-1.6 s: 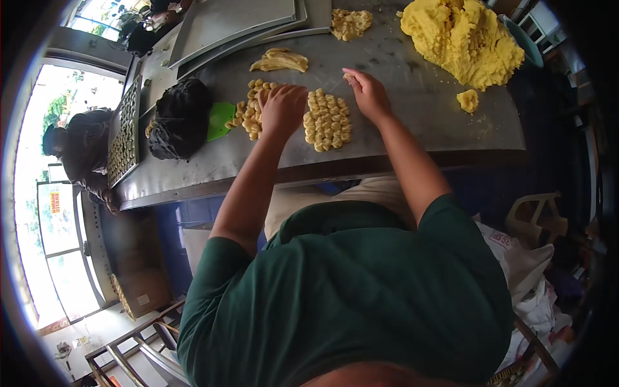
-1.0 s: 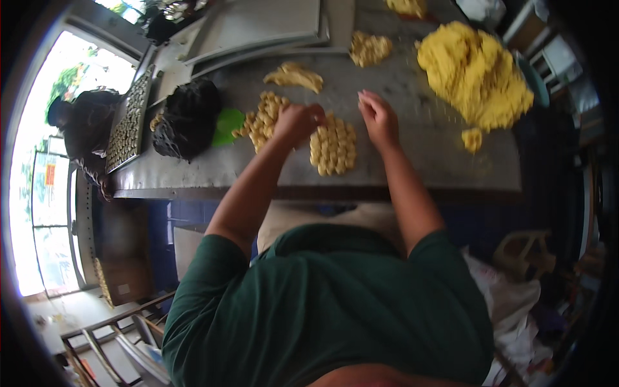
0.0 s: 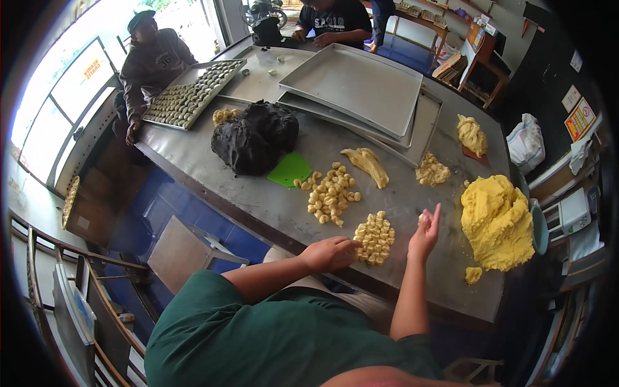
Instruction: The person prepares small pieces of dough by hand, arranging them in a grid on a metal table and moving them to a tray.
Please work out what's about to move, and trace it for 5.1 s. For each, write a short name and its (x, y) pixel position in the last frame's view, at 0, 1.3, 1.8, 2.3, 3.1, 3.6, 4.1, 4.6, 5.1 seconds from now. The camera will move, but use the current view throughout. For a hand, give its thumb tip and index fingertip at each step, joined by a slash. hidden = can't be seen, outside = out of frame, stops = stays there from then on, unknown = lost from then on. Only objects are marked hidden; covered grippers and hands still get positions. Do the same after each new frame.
small pale yellow dough ball: (423, 220) (405, 214) (403, 213) (400, 219) (399, 207) (398, 198) stops
left hand: (353, 259)/(359, 247) (350, 251)/(359, 242) (362, 215)/(355, 212) (371, 218)/(362, 213) (343, 247)/(348, 238) (342, 251)/(349, 241) (347, 248)/(350, 242) (340, 249)/(349, 241) (349, 241)/(354, 235)
right hand: (422, 216)/(437, 204) (404, 212)/(407, 203) (401, 211)/(404, 207) (394, 213)/(396, 214) (334, 195)/(331, 171) (262, 274)/(247, 230) (364, 277)/(360, 237) (393, 316)/(389, 295) (390, 217)/(392, 212)

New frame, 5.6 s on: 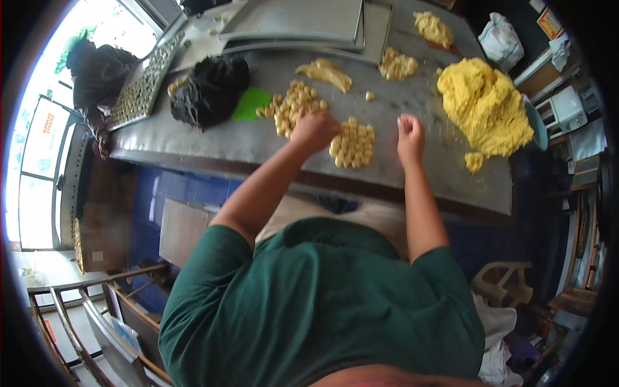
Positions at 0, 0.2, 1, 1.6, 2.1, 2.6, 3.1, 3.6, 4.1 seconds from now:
small pale yellow dough ball: (403, 122) (399, 128) (401, 126) (358, 102) (348, 103) stops
small pale yellow dough ball: hidden hidden hidden hidden (375, 137) (380, 128) (382, 124) (380, 118) (391, 115)
left hand: (337, 133)/(337, 134) (341, 140)/(335, 131) (310, 152)/(311, 144) (307, 154)/(309, 144) (311, 151)/(314, 137) (306, 151)/(304, 143) (298, 143)/(301, 133) (323, 142)/(321, 141) (345, 140)/(341, 132)
right hand: (399, 119)/(403, 117) (398, 123)/(400, 119) (397, 123)/(400, 117) (366, 133)/(369, 114) (374, 135)/(378, 132) (381, 126)/(381, 122) (381, 121)/(383, 115) (376, 122)/(381, 117) (386, 116)/(387, 113)

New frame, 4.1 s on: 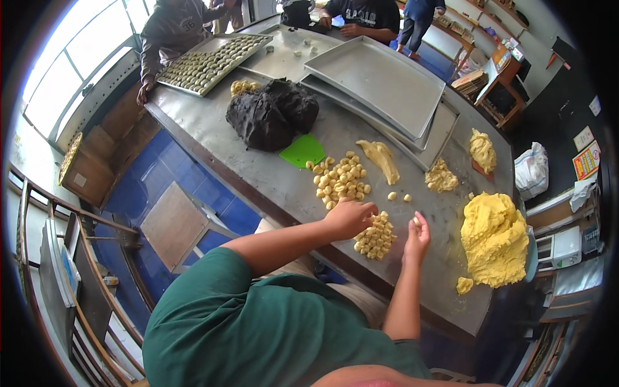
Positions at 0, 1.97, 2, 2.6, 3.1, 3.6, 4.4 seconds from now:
small pale yellow dough ball: (417, 221) (397, 188) stops
small pale yellow dough ball: hidden (415, 219) (413, 218) (392, 195) stops
small pale yellow dough ball: hidden hidden hidden (388, 221) (408, 220) (412, 223) hidden
left hand: (371, 227)/(371, 218) (367, 237)/(364, 228) (368, 235)/(366, 226) (358, 234)/(362, 225) stops
right hand: (413, 220)/(414, 217) (412, 218)/(413, 216) (413, 217)/(413, 214) (390, 219)/(392, 218) (407, 220)/(408, 214) (411, 227)/(417, 218) (401, 240)/(403, 235)

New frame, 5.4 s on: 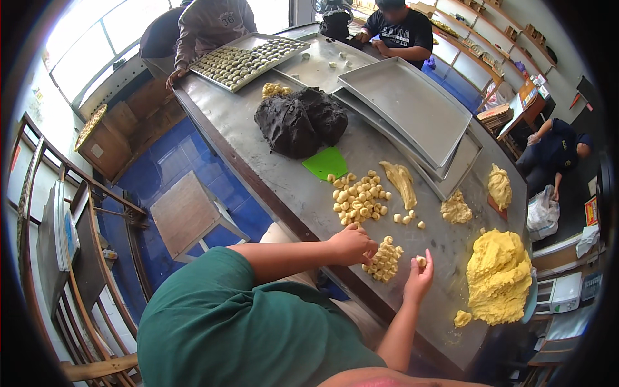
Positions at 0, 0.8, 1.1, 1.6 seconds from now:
small pale yellow dough ball: (421, 260) (417, 218) stops
left hand: (369, 264)/(369, 255) (369, 254)/(376, 248) (363, 246)/(372, 239) (369, 249)/(376, 239)
right hand: (419, 259)/(427, 250) (420, 245)/(420, 241) (397, 261)/(402, 259) (404, 248)/(408, 250)

